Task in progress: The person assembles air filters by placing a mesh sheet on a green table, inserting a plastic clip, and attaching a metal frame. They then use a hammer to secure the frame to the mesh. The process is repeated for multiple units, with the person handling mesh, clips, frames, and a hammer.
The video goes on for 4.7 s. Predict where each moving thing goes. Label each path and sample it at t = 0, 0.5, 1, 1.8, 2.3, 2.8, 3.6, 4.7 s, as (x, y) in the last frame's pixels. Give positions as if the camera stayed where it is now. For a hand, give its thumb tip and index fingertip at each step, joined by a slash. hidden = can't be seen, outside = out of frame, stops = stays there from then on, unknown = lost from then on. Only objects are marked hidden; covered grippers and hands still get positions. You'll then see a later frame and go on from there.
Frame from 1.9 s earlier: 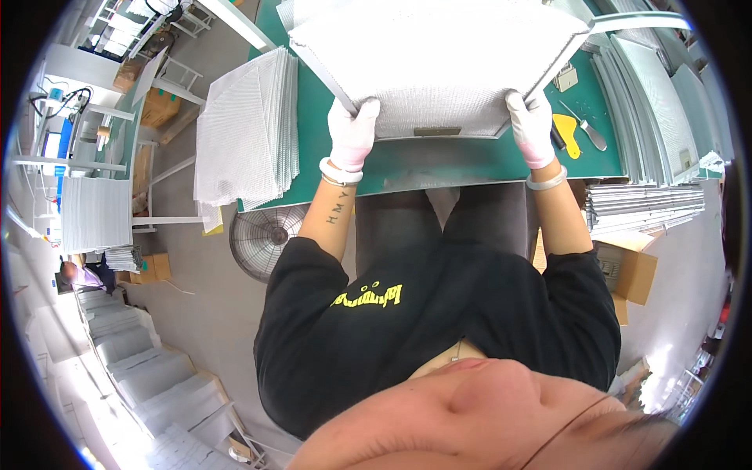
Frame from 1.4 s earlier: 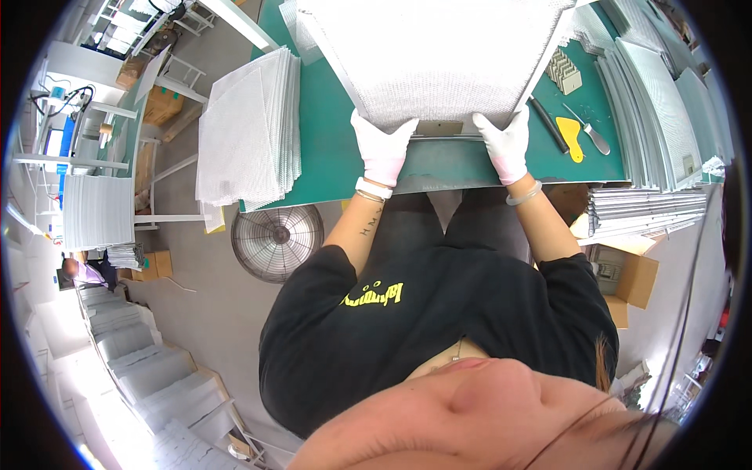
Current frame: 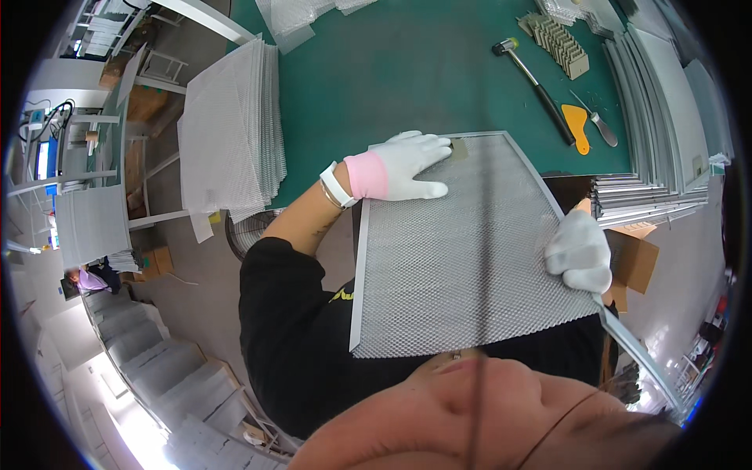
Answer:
metal-framed mesh filter: (464, 241) (454, 163) (439, 62) (469, 234) (469, 234) (427, 70) (434, 70) (437, 96)
left hand: (440, 191)/(444, 149) (339, 174)/(379, 136) (316, 26)/(292, 10) (401, 184)/(414, 159) (383, 164)/(385, 136) (320, 51)/(308, 49) (311, 71)/(314, 74) (326, 82)/(303, 60)
right hand: (573, 283)/(580, 268) (601, 150)/(597, 119) (479, 102)/(535, 61) (582, 272)/(586, 256) (589, 272)/(586, 251) (477, 117)/(567, 77) (568, 30)/outside (545, 61)/(506, 25)

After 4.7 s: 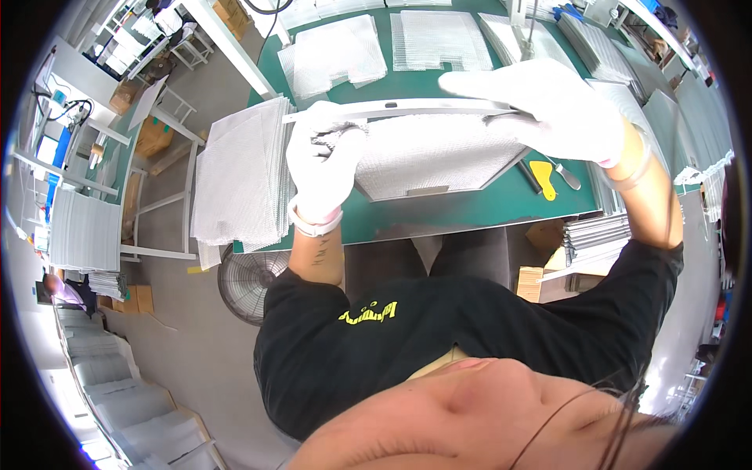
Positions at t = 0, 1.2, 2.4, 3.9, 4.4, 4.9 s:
metal-framed mesh filter: (432, 147) (410, 140) (393, 141) (394, 148) (394, 137) (394, 137)
black-handled hammer: (528, 174) (528, 174) (560, 144) (524, 161) stops
power screwdriver with grey screw feeder: hidden outside outside outside (517, 11) (512, 59)
left hand: (356, 134)/(343, 115) (335, 109)/(318, 93) (491, 145)/(517, 116) (506, 155)/(482, 153) (510, 136)/(496, 135) (511, 137)/(507, 131)
right hand: (502, 119)/(477, 98) (450, 102)/(403, 87) (563, 196)/(571, 161) (543, 143)/(545, 111) unknown

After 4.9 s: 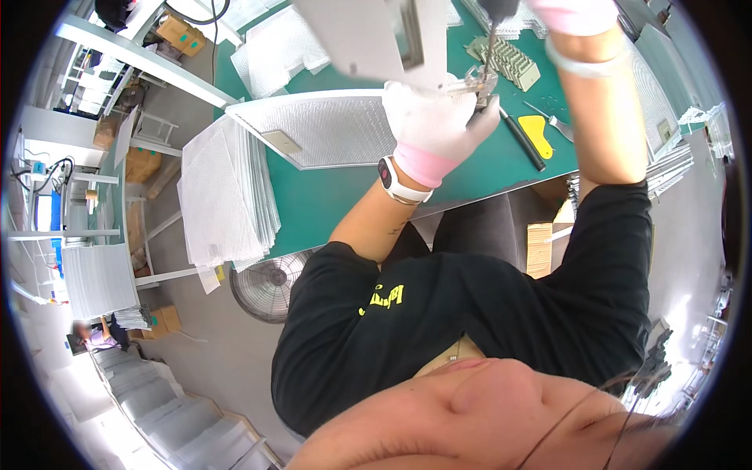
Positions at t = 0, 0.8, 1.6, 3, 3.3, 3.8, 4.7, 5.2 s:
metal-framed mesh filter: (350, 129) (338, 148) (359, 187) (473, 232) (466, 228) (461, 221) (473, 240) (474, 244)
power screwdriver with grey screw feeder: (417, 29) (480, 68) (435, 71) (442, 147) (490, 95) hidden hidden (421, 141)
left hand: (488, 102)/(482, 97) (463, 111)/(461, 96) (383, 274)/(386, 265) (454, 225)/(446, 211) (449, 220)/(446, 191) (444, 202)/(440, 171) (457, 233)/(451, 213) (437, 229)/(447, 209)

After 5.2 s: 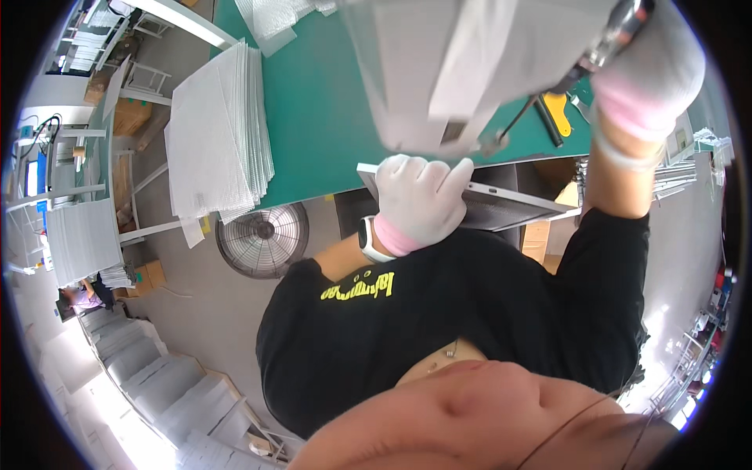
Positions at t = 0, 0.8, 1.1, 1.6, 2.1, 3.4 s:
metal-framed mesh filter: (482, 204) (490, 197) (492, 198) (489, 190) (459, 165) (650, 73)
power screwdriver with grey screw feeder: (493, 59) (459, 76) (458, 76) (464, 54) hidden hidden
notched mesh sheet: (209, 135) (209, 135) (209, 135) (209, 135) (209, 135) (287, 70)
left hand: (451, 182)/(465, 161) (474, 187)/(479, 163) (476, 193)/(480, 167) (471, 184)/(473, 153) (438, 144)/(425, 123) (361, 168)/(360, 126)

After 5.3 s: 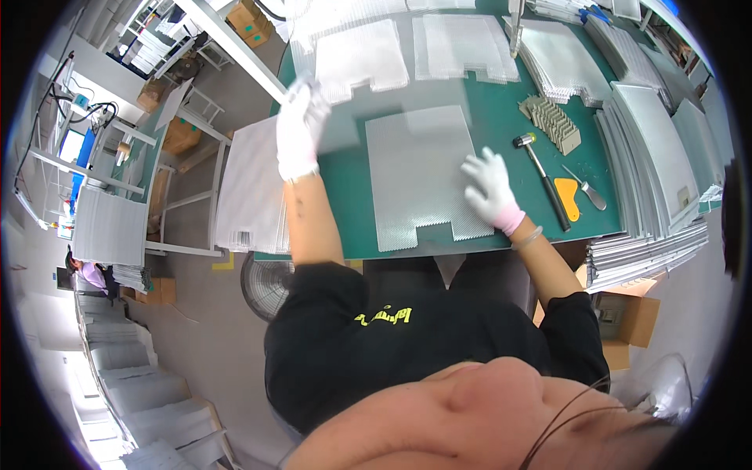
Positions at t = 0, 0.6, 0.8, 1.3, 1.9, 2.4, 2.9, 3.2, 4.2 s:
notched mesh sheet: (385, 85) (418, 170) (420, 175) (419, 179) (420, 179) (426, 170) stops
notched mesh sheet: (463, 45) (463, 45) (463, 45) (463, 45) (463, 45) (463, 45) (454, 45) (454, 45) (420, 137)
left hand: (301, 90)/(306, 76) (394, 207)/(359, 181) (394, 207)/(359, 183) (396, 211)/(360, 186) (396, 213)/(363, 188) (396, 200)/(385, 175) (398, 206)/(385, 180) unknown
right hand: (473, 191)/(466, 166) (478, 204)/(486, 163) (479, 202)/(487, 162) (477, 205)/(481, 170) (476, 206)/(478, 179) (492, 94)/(488, 87) (480, 67)/(498, 54) (481, 66)/(499, 55) (501, 131)/(497, 107)

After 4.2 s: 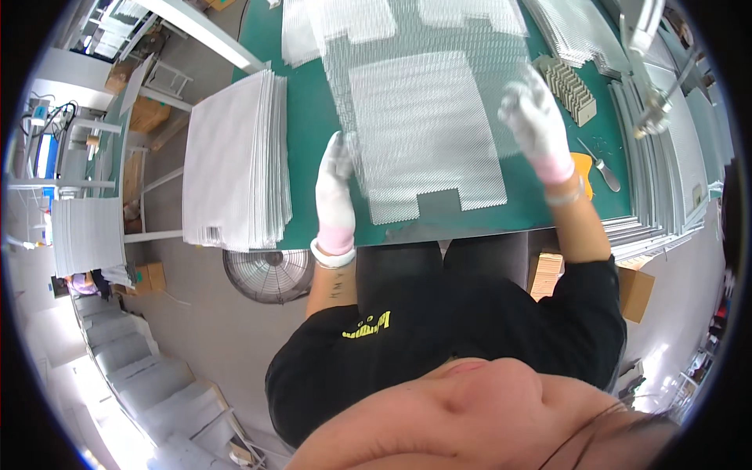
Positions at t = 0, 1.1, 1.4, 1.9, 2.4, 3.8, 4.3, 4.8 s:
notched mesh sheet: (425, 100) (423, 135) stops
notched mesh sheet: (335, 21) (335, 21) (335, 21) (335, 21) (324, 24) (321, 14) (315, 15) (338, 37)
left hand: (325, 165)/(338, 137) (392, 192)/(358, 162) (390, 195)/(354, 169) (405, 190)/(391, 158) (374, 195)/(339, 158) (373, 205)/(341, 171) (276, 32)/(249, 25) (239, 451)/(233, 452)
right hand: (522, 97)/(515, 67) (481, 173)/(489, 142) (483, 172)/(491, 142) (386, 27)/(398, 18) outside outside (391, 15)/outside (395, 27)/(406, 15)

